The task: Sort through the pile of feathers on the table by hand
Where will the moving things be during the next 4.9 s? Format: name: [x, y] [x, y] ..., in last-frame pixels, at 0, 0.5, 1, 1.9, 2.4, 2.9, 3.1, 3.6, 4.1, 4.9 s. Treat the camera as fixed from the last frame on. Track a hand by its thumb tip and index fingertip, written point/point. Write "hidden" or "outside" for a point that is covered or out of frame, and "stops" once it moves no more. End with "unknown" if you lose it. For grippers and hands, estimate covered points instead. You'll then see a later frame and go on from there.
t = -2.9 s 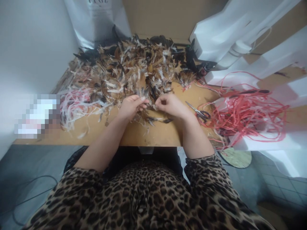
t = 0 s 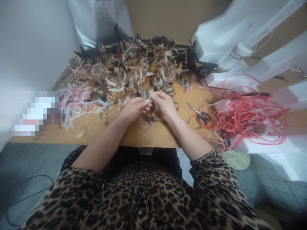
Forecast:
bunch of brown feathers: [146, 96] [151, 99] [145, 94] [147, 94] [147, 94] [145, 94] [145, 93] [142, 91] [142, 91] [145, 93]
left hand: [151, 100]/[149, 103] [154, 106]/[152, 109] [146, 101]/[147, 100] [151, 101]/[150, 105] [151, 101]/[150, 104] [149, 99]/[149, 103] [148, 97]/[148, 101] [147, 96]/[146, 99] [146, 96]/[147, 97] [148, 99]/[150, 100]
right hand: [151, 92]/[153, 96] [157, 87]/[159, 90] [150, 97]/[152, 99] [149, 96]/[155, 100] [149, 96]/[154, 99] [153, 98]/[155, 99] [158, 106]/[158, 106] [159, 117]/[158, 118] [152, 96]/[156, 97] [150, 94]/[153, 95]

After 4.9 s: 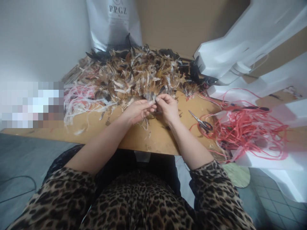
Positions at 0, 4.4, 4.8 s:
bunch of brown feathers: [151, 96] [149, 94] [146, 91]
left hand: [152, 103]/[154, 103] [152, 99]/[154, 101] [149, 96]/[151, 98]

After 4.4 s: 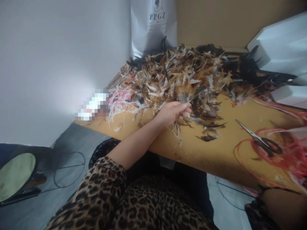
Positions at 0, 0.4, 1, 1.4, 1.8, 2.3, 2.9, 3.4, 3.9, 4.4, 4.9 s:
bunch of brown feathers: [185, 98] [182, 95] [178, 93] [184, 98] [186, 100] [186, 97] [187, 98] [188, 99] [186, 98] [183, 97] [183, 96]
curved brown feather: hidden hidden [198, 103] [203, 97] [201, 94] [198, 91] [200, 92] hidden hidden hidden hidden
left hand: [188, 104]/[191, 107] [185, 101]/[187, 103] [182, 99]/[184, 100] [187, 105]/[188, 107] [188, 109]/[191, 109] [188, 104]/[190, 106] [189, 106]/[189, 110] [190, 108]/[189, 112] [192, 108]/[190, 113] [187, 103]/[188, 106] [187, 103]/[187, 105]

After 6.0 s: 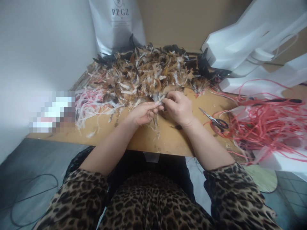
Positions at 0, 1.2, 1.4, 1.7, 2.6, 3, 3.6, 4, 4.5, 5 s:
bunch of brown feathers: [158, 96] [157, 94] [157, 93] [157, 93] [158, 94] [156, 93] [155, 91] stops
gray-brown feather: hidden hidden hidden hidden hidden hidden [191, 117] [182, 111] [159, 93] hidden
left hand: [159, 104]/[161, 104] [162, 100]/[162, 105] [162, 100]/[162, 105] [163, 100]/[161, 105] [163, 102]/[162, 108] [161, 100]/[162, 103] [160, 98]/[160, 100] [159, 97]/[160, 100] [158, 98]/[159, 99] [160, 97]/[160, 101]
right hand: [166, 101]/[162, 102] [162, 97]/[166, 100] [162, 98]/[167, 99] [161, 98]/[166, 99] [161, 98]/[165, 101] [174, 93]/[174, 94] [192, 121]/[190, 122] [179, 115]/[182, 116] [160, 96]/[161, 97] [161, 95]/[162, 100]

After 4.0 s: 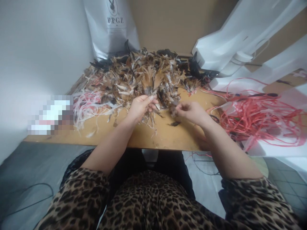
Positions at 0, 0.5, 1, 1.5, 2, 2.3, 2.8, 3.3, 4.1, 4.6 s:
gray-brown feather: [177, 109] [155, 92] hidden hidden hidden hidden hidden hidden hidden hidden
fluffy dark feather: hidden hidden hidden hidden hidden hidden hidden [177, 109] [160, 96] [158, 93]
right hand: [174, 112]/[176, 113] [155, 95]/[157, 96] [157, 94]/[157, 99] [158, 93]/[163, 99] [156, 95]/[160, 100] [156, 94]/[160, 99] [177, 106]/[178, 107] [179, 111]/[177, 111] [163, 95]/[165, 95] [155, 96]/[162, 99]

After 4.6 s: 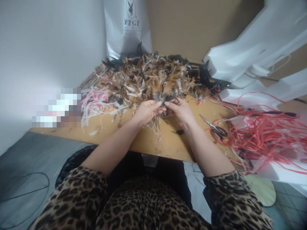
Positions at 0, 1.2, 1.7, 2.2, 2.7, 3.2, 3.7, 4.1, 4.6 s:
bunch of brown feathers: [159, 96] [159, 96] [160, 97] [157, 96] [157, 95] [156, 94] [158, 96] [158, 97] [151, 92]
dark feather with white tip: hidden hidden hidden hidden hidden [176, 112] [172, 103] [168, 97] hidden
left hand: [163, 102]/[163, 105] [163, 104]/[164, 107] [164, 105]/[164, 109] [162, 103]/[162, 106] [161, 101]/[161, 103] [160, 101]/[162, 103] [160, 102]/[162, 102] [162, 105]/[165, 104] [157, 98]/[156, 98]
right hand: [165, 102]/[170, 105] [165, 100]/[169, 104] [163, 102]/[168, 104] [181, 106]/[181, 107] [192, 117]/[192, 113] [177, 115]/[176, 116] [180, 101]/[177, 102] [175, 99]/[171, 99] [180, 104]/[177, 102]

